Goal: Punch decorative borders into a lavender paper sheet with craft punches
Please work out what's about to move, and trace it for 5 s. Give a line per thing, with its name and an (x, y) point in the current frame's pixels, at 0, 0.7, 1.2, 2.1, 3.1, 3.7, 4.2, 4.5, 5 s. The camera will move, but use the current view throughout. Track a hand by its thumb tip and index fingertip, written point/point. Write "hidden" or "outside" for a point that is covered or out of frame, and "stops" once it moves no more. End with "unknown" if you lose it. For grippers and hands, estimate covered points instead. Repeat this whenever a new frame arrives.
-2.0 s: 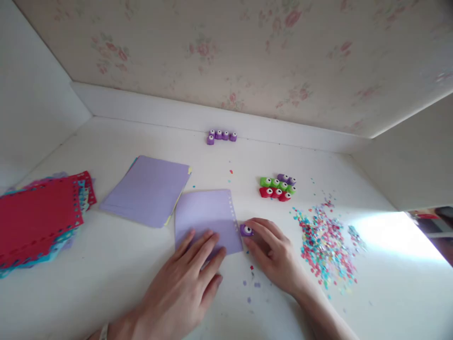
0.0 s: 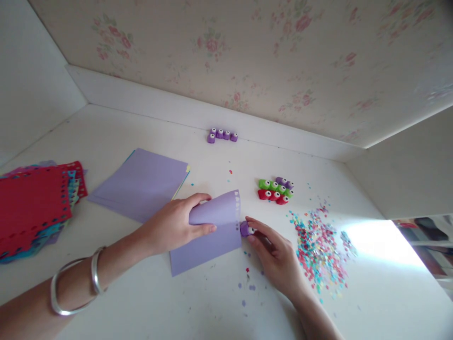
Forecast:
purple craft punch: (246, 229) (248, 230) (244, 233) (236, 249) (233, 257) stops
left hand: (214, 224)/(211, 201) (213, 223)/(210, 200) (213, 223)/(211, 200) (223, 269)/(222, 239) (226, 270)/(224, 236) (224, 268)/(224, 237) (225, 268)/(225, 239) (225, 266)/(225, 236) (226, 272)/(228, 253)
right hand: (252, 237)/(246, 226) (254, 238)/(248, 227) (252, 243)/(243, 234) (243, 257)/(234, 250) (236, 254)/(249, 270) (233, 252)/(259, 269) stops

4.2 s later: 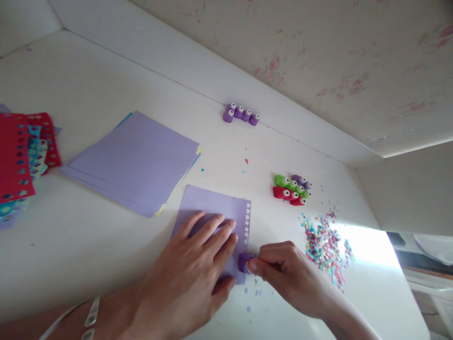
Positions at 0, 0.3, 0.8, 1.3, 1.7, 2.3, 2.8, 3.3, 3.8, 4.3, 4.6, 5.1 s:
lavender paper sheet with punched edge: (212, 232) (211, 233) (208, 231) (207, 235) (207, 238) (206, 245) (208, 242) stops
purple craft punch: (246, 263) (246, 262) (247, 260) (247, 261) (255, 258) (252, 266) (249, 272) (248, 270) (247, 268) (250, 269) (266, 267) (288, 239)
left hand: (238, 278)/(238, 241) (239, 275)/(239, 238) (240, 283)/(241, 258) (241, 286)/(241, 264) (251, 295)/(258, 267) (248, 299)/(261, 276) (233, 296)/(242, 261) (236, 297)/(241, 261) (237, 295)/(239, 261) (237, 296)/(239, 260) (236, 294)/(239, 258) (236, 297)/(242, 266)
right hand: (245, 260)/(276, 284) (246, 260)/(277, 283) (247, 258)/(276, 284) (247, 260)/(274, 286) (256, 264)/(278, 283) (259, 263)/(278, 286) (263, 259)/(270, 289) (254, 281)/(244, 270) (258, 276)/(246, 277) (258, 274)/(248, 270) (277, 273)/(266, 270) (291, 245)/(285, 238)

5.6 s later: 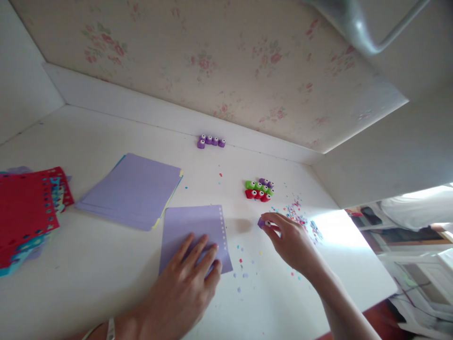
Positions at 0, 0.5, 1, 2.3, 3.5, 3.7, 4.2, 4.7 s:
lavender paper sheet with punched edge: (195, 238) (194, 235) (195, 234) (196, 239) (198, 222) stops
purple craft punch: (263, 223) (258, 224) (268, 195) (257, 179) stops
purple craft punch: (201, 144) (201, 144) (201, 144) (200, 144) (241, 234) (238, 236) (237, 238) (235, 239)
left hand: (217, 282)/(220, 264) (212, 265)/(217, 264) (216, 267)/(218, 268) (219, 276)/(217, 264) (215, 267)/(237, 254) (209, 257)/(220, 245) (209, 258)/(221, 243) (212, 265)/(220, 246)
right hand: (265, 224)/(259, 225) (264, 226)/(255, 223) (272, 199)/(270, 195) (208, 155)/(203, 143) (245, 234)/(238, 227) (240, 238)/(235, 232) (238, 240)/(232, 234) (237, 242)/(232, 237)

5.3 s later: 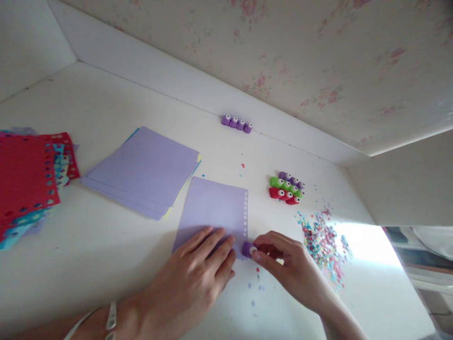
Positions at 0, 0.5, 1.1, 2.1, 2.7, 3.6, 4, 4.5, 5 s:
purple craft punch: (249, 249) (246, 253) (246, 251) hidden hidden (282, 234) (284, 167) (278, 173) (278, 173)
left hand: (232, 272)/(237, 252) (226, 278)/(236, 258) (228, 279)/(234, 259) (250, 283)/(264, 264) (237, 278)/(260, 259) (236, 271)/(241, 248) (234, 269)/(241, 247) (232, 268)/(238, 244) (231, 268)/(236, 243)
right hand: (253, 251)/(252, 252) (248, 254)/(264, 266) (245, 258)/(273, 272) (262, 262)/(275, 273) (254, 265)/(270, 272) (288, 242)/(277, 227) (287, 170)/(278, 166) (287, 166)/(270, 156) (254, 134)/(247, 129)

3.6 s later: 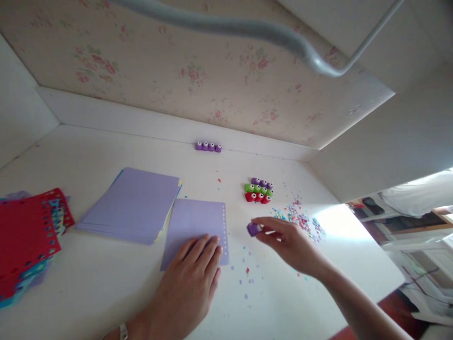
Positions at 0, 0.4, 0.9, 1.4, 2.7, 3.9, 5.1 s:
lavender paper sheet with punched edge: (197, 232) (196, 232) (196, 231) (196, 234) (204, 226) stops
purple craft punch: (253, 229) (250, 175) (249, 181) stops
purple craft punch: (218, 148) (218, 148) (218, 148) (220, 151) (245, 247) (241, 247) (235, 256)
left hand: (222, 268)/(225, 249) (221, 268)/(225, 249) (219, 268)/(222, 247) (219, 268)/(221, 246) (202, 254)/(225, 244) (202, 253)/(226, 241) (220, 264)/(225, 247)
right hand: (258, 233)/(250, 224) (253, 177)/(246, 175) (253, 173)/(239, 169) (223, 154)/(217, 150) (250, 252)/(242, 241) (247, 253)/(238, 242) (245, 259)/(238, 251)

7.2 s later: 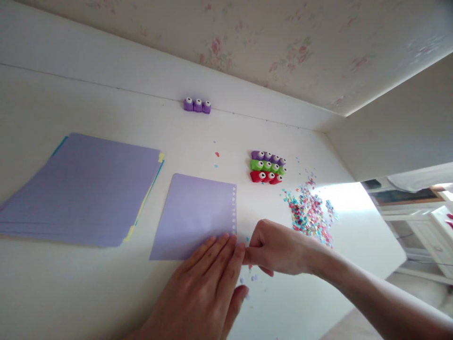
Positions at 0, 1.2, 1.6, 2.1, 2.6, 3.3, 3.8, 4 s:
lavender paper sheet with punched edge: (198, 217) (196, 219) (198, 223) (202, 226) (203, 225) (204, 221) (201, 226) (201, 225)
purple craft punch: hidden (241, 257) (252, 266) (276, 235) (292, 147) (279, 153) hidden hidden
left hand: (246, 286)/(246, 249) (220, 281)/(239, 255) (214, 270)/(220, 243) (208, 270)/(212, 250) (210, 270)/(215, 249) (213, 270)/(218, 240) (206, 269)/(216, 237) (207, 265)/(212, 234)
right hand: (242, 257)/(270, 273) (241, 263)/(260, 275) (255, 268)/(256, 259) (284, 239)/(269, 228) (294, 146)/(291, 147) (281, 136)/(273, 134) (210, 113)/(198, 98) (208, 114)/(202, 109)

